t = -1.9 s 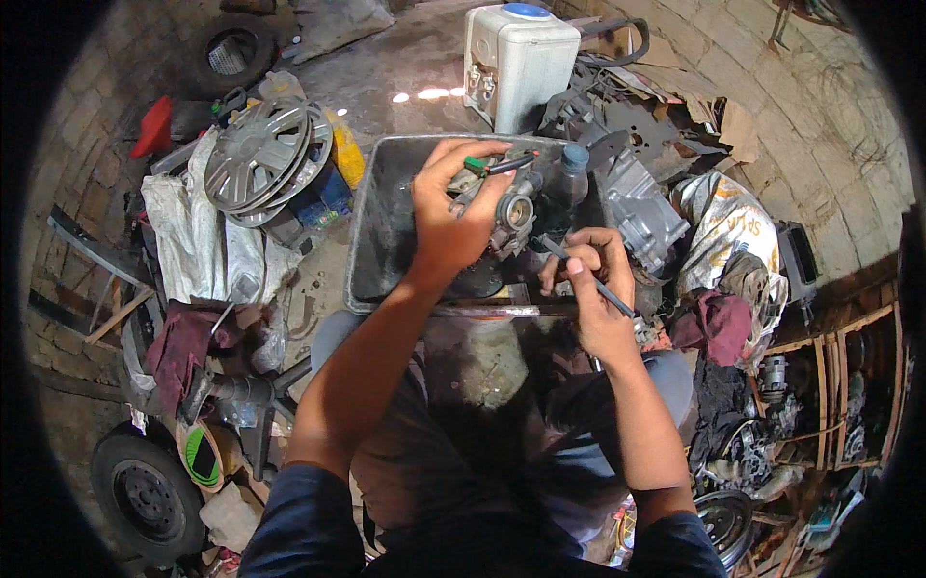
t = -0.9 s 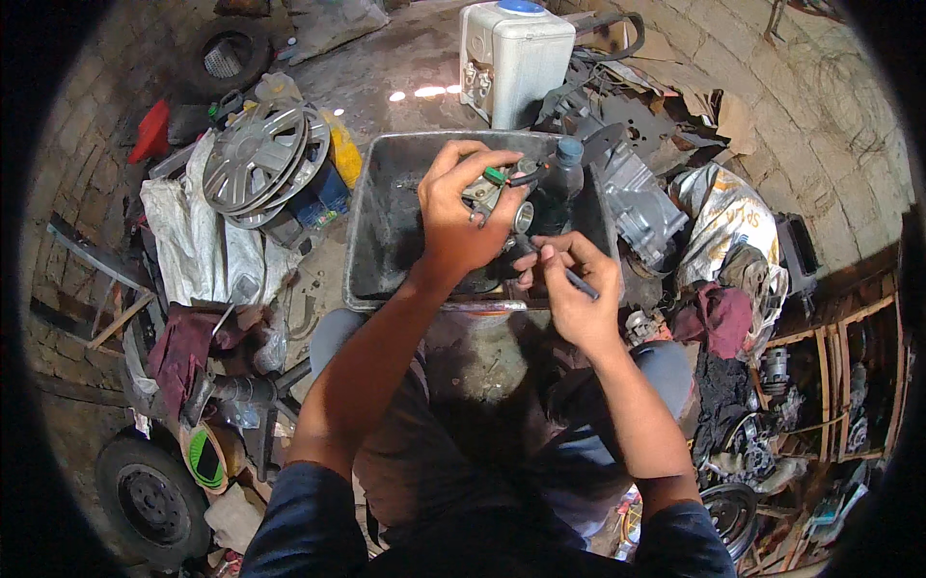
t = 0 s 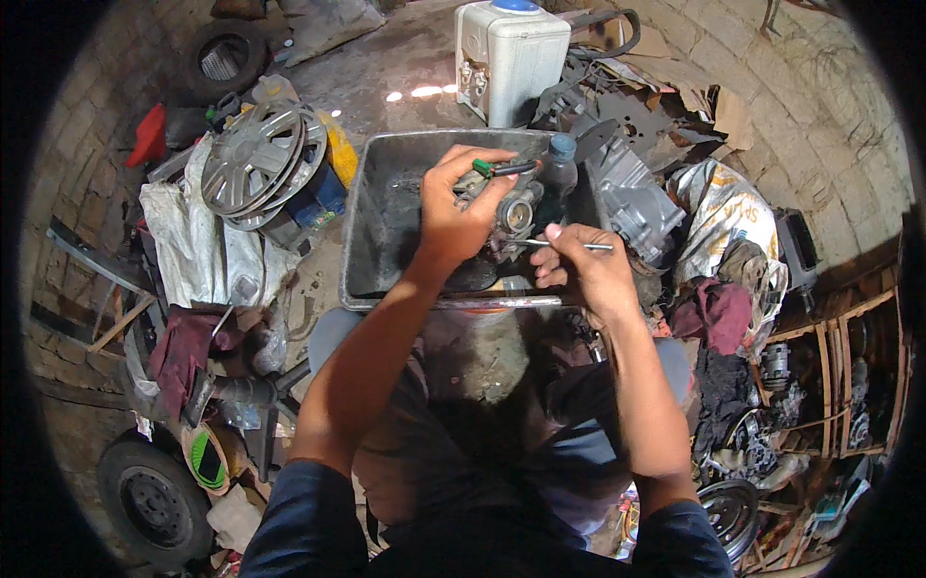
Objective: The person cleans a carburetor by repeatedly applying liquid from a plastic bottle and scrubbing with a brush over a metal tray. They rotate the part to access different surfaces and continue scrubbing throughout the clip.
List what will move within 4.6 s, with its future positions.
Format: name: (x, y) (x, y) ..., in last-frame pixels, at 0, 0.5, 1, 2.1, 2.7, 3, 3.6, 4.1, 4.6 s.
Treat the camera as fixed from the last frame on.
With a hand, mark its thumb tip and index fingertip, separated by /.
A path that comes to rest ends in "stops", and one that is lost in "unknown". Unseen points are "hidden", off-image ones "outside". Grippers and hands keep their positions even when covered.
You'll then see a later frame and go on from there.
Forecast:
thin dark-handled brush: (560, 244) (568, 243) (560, 245) (545, 259) (558, 247) (593, 225) (577, 233) (586, 223) (579, 237)
left hand: (510, 180)/(511, 158) (514, 179)/(512, 152) (500, 171)/(500, 147) (503, 176)/(503, 149) (504, 176)/(502, 152) (495, 170)/(496, 148) (494, 168)/(499, 149) (496, 164)/(502, 148) (491, 168)/(495, 146)
right hand: (549, 225)/(544, 245) (550, 224)/(544, 241) (538, 239)/(532, 231) (525, 252)/(523, 240) (541, 241)/(536, 235) (577, 213)/(570, 210) (565, 218)/(554, 222) (588, 206)/(572, 215) (567, 218)/(553, 228)

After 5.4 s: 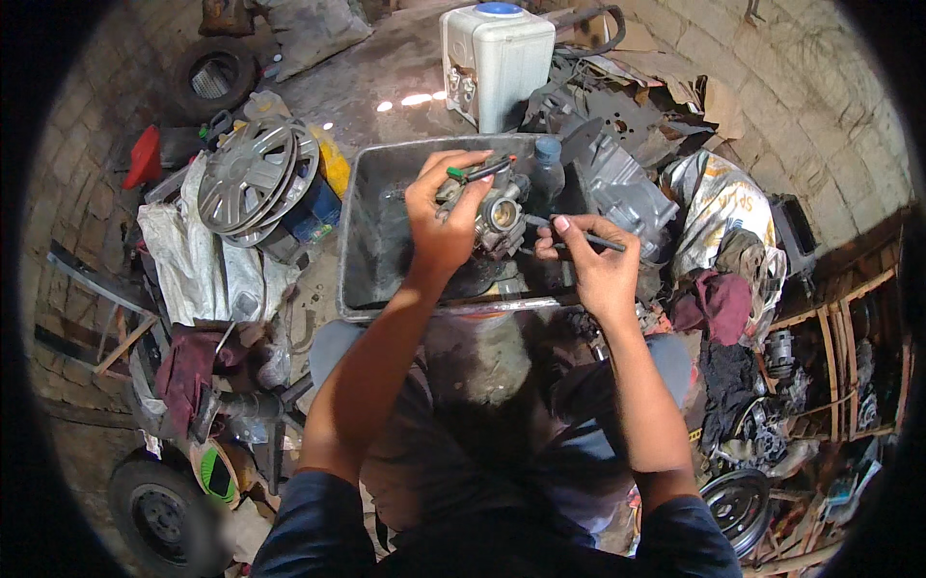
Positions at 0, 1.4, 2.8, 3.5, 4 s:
metal carburetor: (489, 214) (483, 212) (485, 207) (479, 201) (471, 199)
thin dark-handled brush: (574, 233) (566, 252) (592, 232) (564, 255) (573, 238)
left hand: (485, 182)/(485, 157) (475, 179)/(480, 156) (465, 168)/(474, 152) (442, 160)/(466, 152) (436, 159)/(460, 153)
right hand: (552, 223)/(543, 226) (544, 242)/(538, 242) (572, 219)/(565, 210) (547, 243)/(542, 223) (557, 228)/(552, 204)

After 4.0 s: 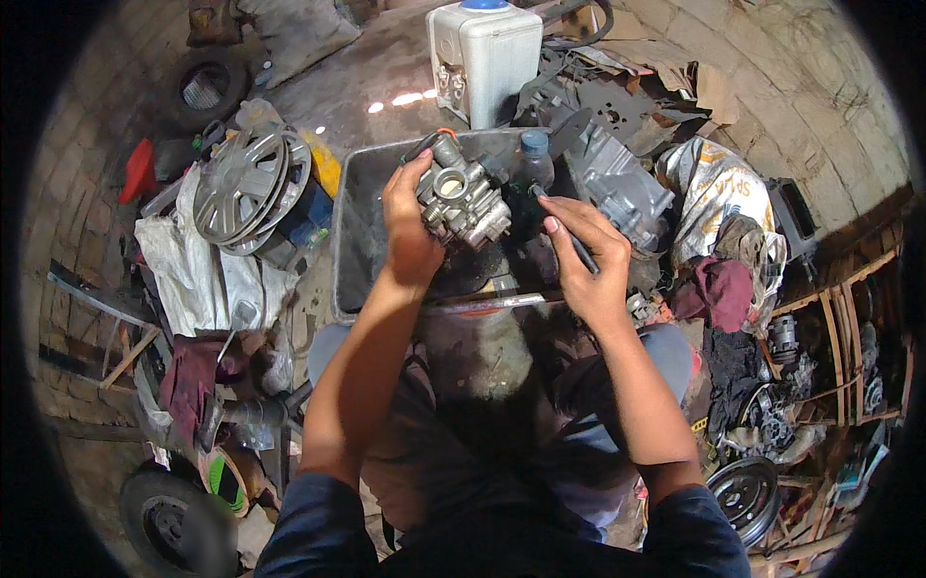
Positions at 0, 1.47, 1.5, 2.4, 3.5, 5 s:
thin dark-handled brush: (566, 231) (564, 233) (566, 235) (543, 265) (559, 253) (565, 254)
left hand: (424, 158)/(448, 151) (439, 166)/(462, 153) (440, 166)/(463, 152) (434, 165)/(454, 161) (427, 164)/(446, 154) (417, 170)/(466, 166)
right hand: (549, 222)/(543, 198) (541, 227)/(536, 219) (540, 229)/(537, 220) (530, 245)/(522, 232) (542, 241)/(537, 228) (542, 244)/(536, 229)

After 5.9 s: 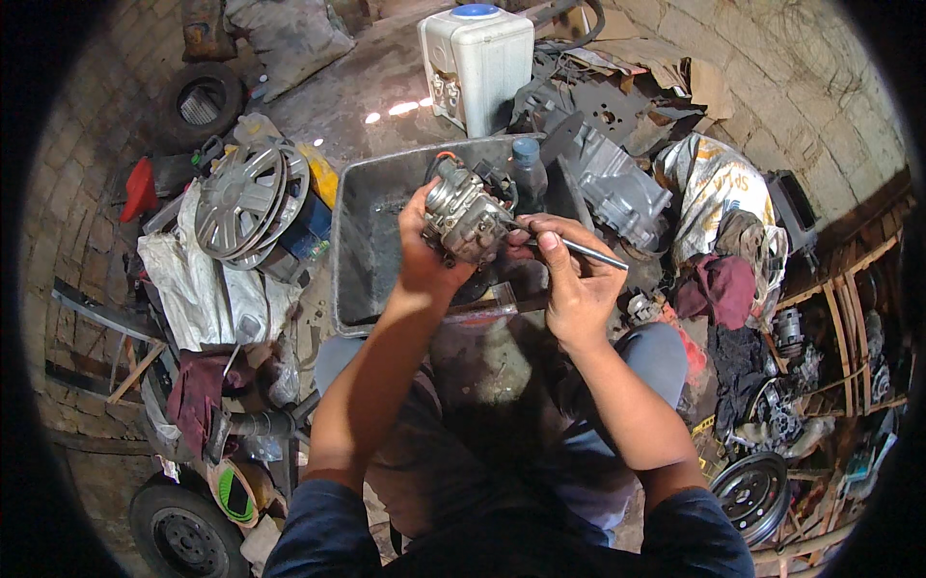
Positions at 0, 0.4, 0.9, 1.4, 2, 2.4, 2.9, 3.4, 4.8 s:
thin dark-handled brush: (569, 244) (565, 236) (573, 238) (562, 241) (548, 246) (534, 276) (533, 283) (554, 262) (548, 256)
right hand: (544, 232)/(534, 218) (552, 225)/(540, 211) (549, 226)/(538, 215) (535, 232)/(526, 216) (513, 237)/(512, 217) (509, 249)/(506, 229) (507, 261)/(503, 245) (522, 250)/(520, 235) (511, 235)/(508, 219)

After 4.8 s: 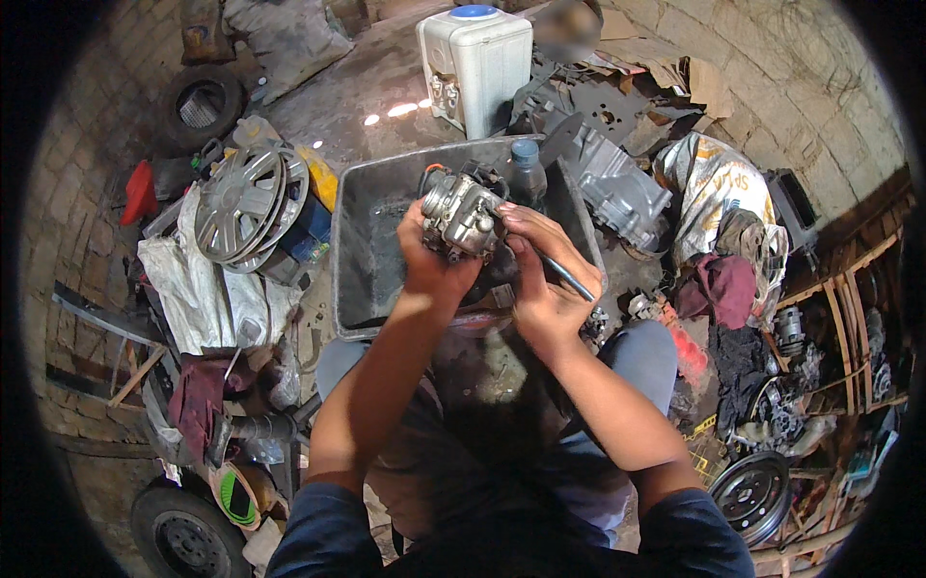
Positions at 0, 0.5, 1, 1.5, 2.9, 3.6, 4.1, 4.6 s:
metal carburetor: (462, 212) (456, 212) (438, 200) (428, 198) (447, 211) (447, 211) (455, 209) (456, 212)
thin dark-handled brush: (548, 259) (539, 262) (523, 270) (516, 238) (503, 238) (503, 237) (514, 243) (527, 247)
left hand: (423, 197)/(460, 186) (411, 198)/(450, 184) (398, 189)/(435, 171) (377, 187)/(416, 164) (396, 190)/(441, 176) (401, 195)/(444, 180) (403, 185)/(449, 175) (411, 177)/(436, 162)
right hand: (512, 238)/(508, 222) (503, 236)/(500, 218) (496, 246)/(492, 232) (511, 272)/(488, 237) (499, 243)/(495, 224) (494, 243)/(490, 222) (507, 251)/(500, 228) (527, 248)/(517, 227)

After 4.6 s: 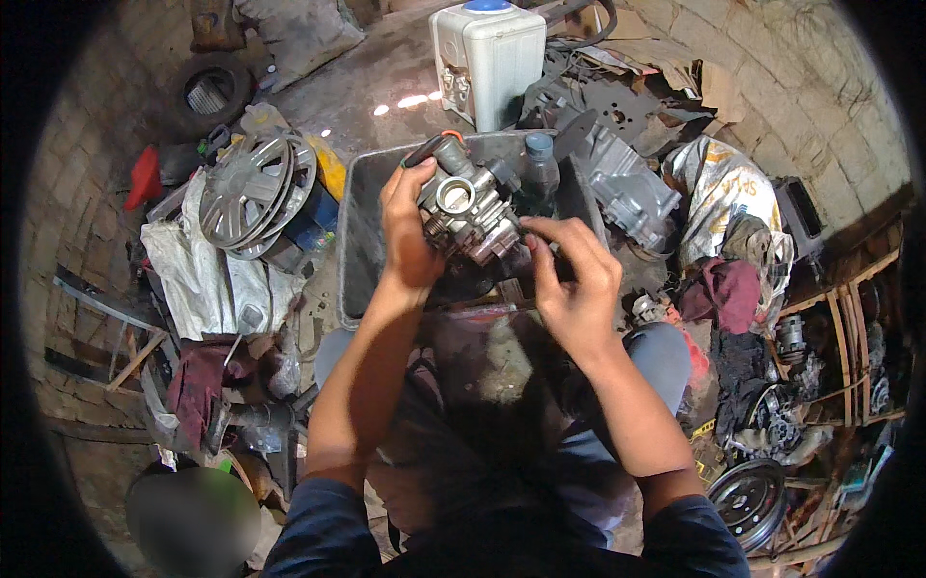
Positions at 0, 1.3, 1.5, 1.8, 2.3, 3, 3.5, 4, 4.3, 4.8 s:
metal carburetor: (467, 204) (478, 215) (478, 214) (477, 219) (472, 219) (478, 220) (483, 212) (486, 212) (490, 213) (482, 210)
thin dark-handled brush: (538, 241) (540, 249) (536, 251) (547, 247) (528, 268) (519, 267) (538, 259) stops
left hand: (423, 166)/(449, 152) (451, 173)/(464, 166) (464, 174)/(475, 168) (465, 182)/(472, 172) (471, 184)/(473, 170) (485, 193)/(488, 170) (490, 187)/(489, 167) (497, 189)/(494, 164) (501, 198)/(500, 169) (494, 190)/(489, 160)
right hand: (539, 242)/(529, 221) (535, 244)/(531, 234) (532, 250)/(525, 239) (547, 246)/(538, 235) (525, 264)/(518, 256) (520, 270)/(515, 261) (546, 258)/(541, 250) stops

